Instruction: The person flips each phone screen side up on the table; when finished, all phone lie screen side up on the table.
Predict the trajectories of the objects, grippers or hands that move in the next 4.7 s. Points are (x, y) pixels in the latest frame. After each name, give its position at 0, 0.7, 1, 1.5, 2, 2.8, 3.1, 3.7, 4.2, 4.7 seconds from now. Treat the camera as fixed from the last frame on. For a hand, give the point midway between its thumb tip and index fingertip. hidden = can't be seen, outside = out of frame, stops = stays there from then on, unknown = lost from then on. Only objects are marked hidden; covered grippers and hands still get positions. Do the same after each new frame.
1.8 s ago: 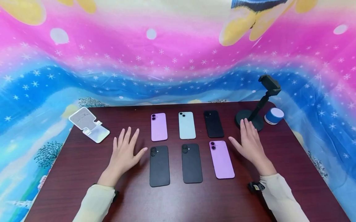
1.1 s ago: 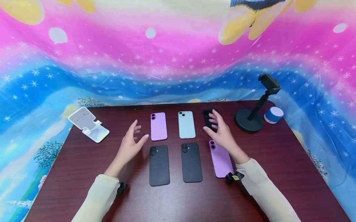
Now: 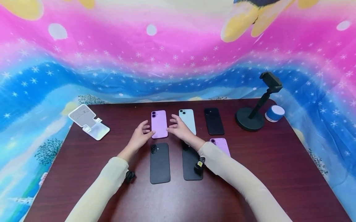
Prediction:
small pink phone: (159, 125) (159, 124) (159, 124) (159, 124) (159, 123) (158, 120) stops
left hand: (148, 126) (150, 124) (151, 124) (152, 124) (152, 124) (154, 119) (156, 118) (157, 119) (158, 114) (154, 114)
right hand: (167, 121) (164, 121) (163, 121) (163, 122) (163, 122) (163, 119) (165, 119) (163, 117) (158, 115) (159, 117)

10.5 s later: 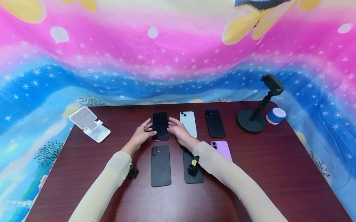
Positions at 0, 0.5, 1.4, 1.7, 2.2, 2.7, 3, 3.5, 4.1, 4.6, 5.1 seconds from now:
left hand: (151, 125) (152, 123) (172, 119) (177, 120) (180, 123) (180, 123) (180, 123) (179, 121) (180, 121) (182, 118) (186, 119)
right hand: (165, 123) (170, 122) (192, 116) (195, 117) (194, 119) (191, 120) (192, 118) (192, 117) (190, 118) (185, 117) (185, 115)

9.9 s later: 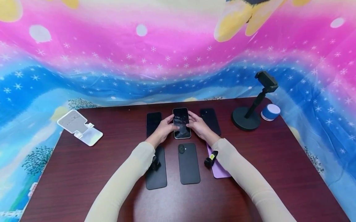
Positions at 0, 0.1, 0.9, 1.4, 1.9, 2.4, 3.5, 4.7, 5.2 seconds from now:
left hand: (174, 120) (174, 120) (174, 121) (173, 122) (173, 123) (173, 122) (189, 117) (203, 124) (204, 124)
right hand: (184, 118) (184, 118) (185, 118) (184, 118) (185, 119) (187, 121) (213, 113) (214, 118) (217, 116)

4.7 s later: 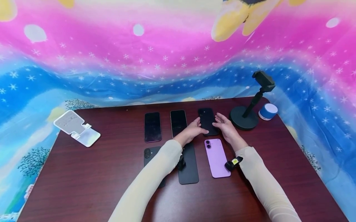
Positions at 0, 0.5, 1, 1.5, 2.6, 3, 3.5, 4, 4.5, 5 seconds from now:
small glossy black phone: (208, 121) (208, 122) (208, 120) (208, 118) (207, 115) stops
left hand: (201, 124) (202, 124) (199, 121) (200, 118) (203, 115) (205, 117) (204, 117) (202, 117) (198, 116) (197, 116)
right hand: (212, 118) (214, 116) (214, 117) (213, 115) (204, 114) (205, 113) (206, 113) (207, 113) (210, 112) (210, 114)

